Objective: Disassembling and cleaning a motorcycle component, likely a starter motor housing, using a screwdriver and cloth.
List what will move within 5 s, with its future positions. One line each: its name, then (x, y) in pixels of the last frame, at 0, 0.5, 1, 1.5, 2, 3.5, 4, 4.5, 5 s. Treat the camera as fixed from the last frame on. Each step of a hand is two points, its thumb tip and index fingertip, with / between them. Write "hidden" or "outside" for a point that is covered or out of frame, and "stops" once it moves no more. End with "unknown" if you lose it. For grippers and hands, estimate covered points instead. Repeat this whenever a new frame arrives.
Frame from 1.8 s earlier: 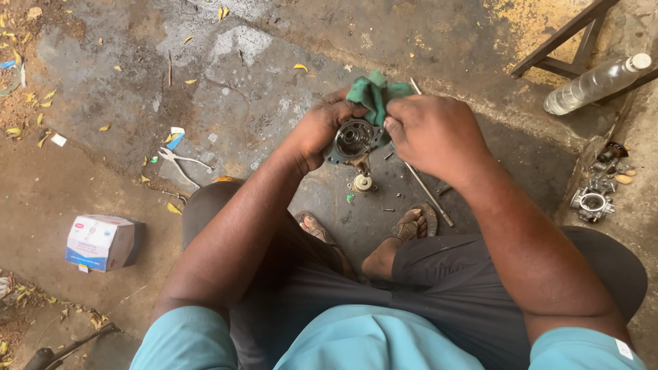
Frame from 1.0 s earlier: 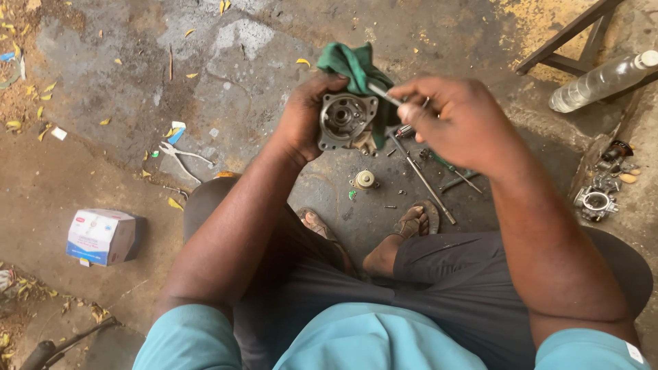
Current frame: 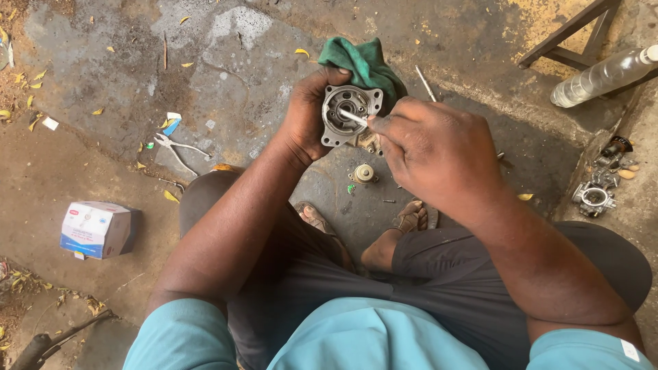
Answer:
metal starter motor housing: (350, 115) (348, 116) (343, 100) (342, 98) (343, 96) (339, 96) (337, 98) (339, 101) (343, 104)
green cloth: (364, 65) (363, 69) (355, 54) (352, 49) (322, 45) (332, 46) (335, 48) (344, 51) (346, 52)
small silver screwdriver: (360, 120) (359, 126) (355, 106) (351, 105) (365, 99) (358, 104) stops
left hand: (338, 70)/(365, 77) (339, 76)/(366, 87) (323, 66)/(352, 71) (324, 64)/(354, 67) (315, 75)/(325, 63) (306, 69)/(317, 66) (310, 68)/(325, 67) (316, 66)/(332, 69) (323, 66)/(349, 70)
right hand: (378, 140)/(373, 126) (377, 144)/(374, 134) (371, 131)/(367, 114) (369, 125)/(367, 115) (378, 121)/(380, 104) (373, 125)/(371, 112) (379, 123)/(376, 111) (377, 123)/(373, 107) (374, 121)/(372, 107)

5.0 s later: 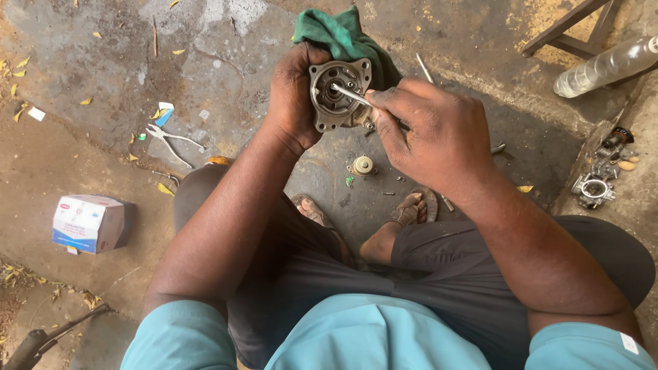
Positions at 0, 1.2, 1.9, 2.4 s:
metal starter motor housing: (340, 94) (345, 103) (352, 117) (349, 119)
green cloth: (344, 38) (352, 47) (361, 65) (359, 66)
small silver screwdriver: (358, 98) (356, 104) (369, 117) (368, 114)
left hand: (320, 53)/(347, 57) (330, 60)/(351, 66) (350, 77)/(361, 76) (353, 76)/(361, 62)
right hand: (375, 112)/(372, 97) (377, 119)/(371, 107) (411, 117)/(392, 119) (410, 113)/(389, 115)

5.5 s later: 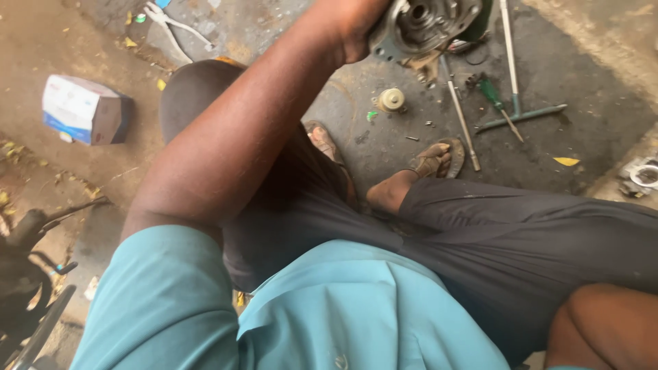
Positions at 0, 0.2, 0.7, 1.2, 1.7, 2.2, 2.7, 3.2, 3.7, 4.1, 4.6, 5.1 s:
metal starter motor housing: (427, 23) (400, 36) (418, 65) (426, 59) (422, 34) (419, 48) (426, 26) (425, 20) (428, 39) (431, 38) (437, 30) (438, 19)
green cloth: (475, 26) (451, 12) (470, 10) (514, 39) (449, 62) (432, 74) (443, 31) (437, 36) (512, 56) (438, 44) (439, 47) (428, 59)
flat-handled metal scraper: hidden hidden (558, 35) (632, 27) (536, 79) (452, 124) (412, 110) (414, 109) (649, 21) (442, 96) (441, 101) (431, 108)
left hand: outside/(415, 2) outside/(420, 2) outside/(462, 17) outside/(455, 21) outside/(456, 14) outside/(460, 35) outside outside outside outside outside outside

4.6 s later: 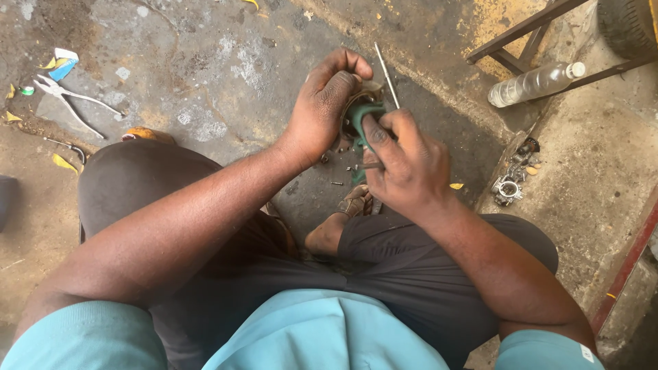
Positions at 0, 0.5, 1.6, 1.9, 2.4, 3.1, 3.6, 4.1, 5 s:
metal starter motor housing: (359, 103) (359, 95) (356, 83) (350, 87) (368, 121) (356, 94) (355, 89) (358, 69) (353, 75)
green cloth: (363, 120) (356, 130) (363, 137) (387, 131) (415, 99) (362, 126) (365, 114) (362, 124) (360, 147)
flat-handled metal scraper: (370, 165) (363, 172) (417, 148) (431, 141) (407, 150) (372, 162) (367, 162) (358, 163) (428, 135)
left hand: (351, 77)/(364, 75) (346, 77)/(360, 71) (337, 79)/(345, 63) (321, 61)/(350, 36) (356, 69)/(383, 74) (343, 69)/(362, 37) (341, 76)/(356, 40) (343, 87)/(356, 29) (336, 69)/(340, 17)
right hand: (370, 148)/(362, 113) (356, 155)/(358, 110) (363, 151)/(362, 106) (407, 118)/(405, 89) (435, 98)/(439, 70) (369, 147)/(367, 107) (362, 149)/(353, 109) (362, 145)/(373, 100) (384, 141)/(390, 104)

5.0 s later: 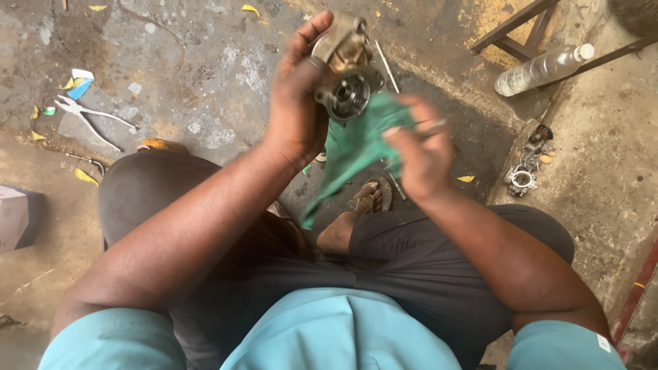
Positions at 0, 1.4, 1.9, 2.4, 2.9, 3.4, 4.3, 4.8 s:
metal starter motor housing: (347, 74) (353, 86) (346, 78) (347, 83) (349, 76) (348, 75) (353, 94) (366, 88)
green cloth: (360, 144) (376, 111) (366, 107) (368, 110) (373, 119) (369, 126) hidden (373, 131)
flat-handled metal scraper: (427, 127) (378, 147) (365, 143) (373, 144) hidden hidden hidden hidden
left hand: (329, 70)/(330, 18) (346, 61)/(338, 41) (352, 73)/(332, 44) (340, 72)/(332, 50) (352, 72)/(332, 46) (353, 76)/(331, 48) (323, 47)/(347, 47) (356, 70)/(353, 68)
right hand: (383, 137)/(386, 99) (377, 133)/(370, 89) (370, 133)/(366, 85) (368, 132)/(356, 93) (370, 133)/(376, 85) (366, 135)/(374, 86) (541, 90)/(509, 98) (354, 162)/(354, 115)

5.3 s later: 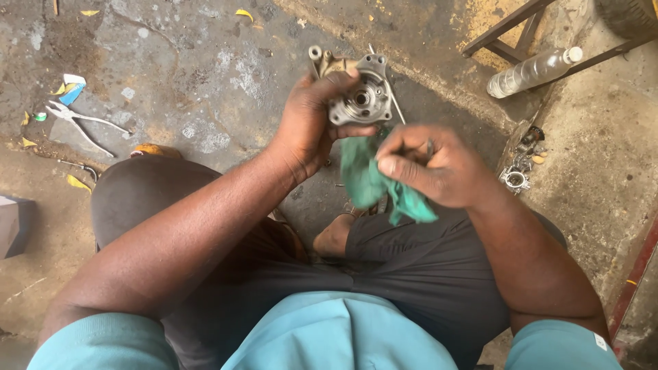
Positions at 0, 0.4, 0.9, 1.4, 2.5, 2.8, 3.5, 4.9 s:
metal starter motor housing: (359, 94) (356, 102) (351, 104) (354, 95) (365, 121) (365, 121) (361, 118) (365, 138)
green cloth: (378, 183) (405, 163) (385, 139) stops
flat-handled metal scraper: hidden hidden hidden (485, 124) (414, 173) (414, 179) (419, 169) (425, 178)
left hand: (348, 70)/(352, 66) (336, 58)/(362, 52) (320, 47)/(356, 54) (318, 42)/(353, 56) (347, 70)/(363, 80) (342, 71)/(360, 78) (333, 69)/(354, 78) (357, 82)/(372, 96)
right hand: (387, 166)/(384, 169) (444, 121)/(460, 101) (504, 110)/(516, 103) (493, 112)/(481, 95) (382, 140)/(398, 143) (387, 140)/(401, 145) (385, 136)/(397, 142) (379, 155)/(392, 154)

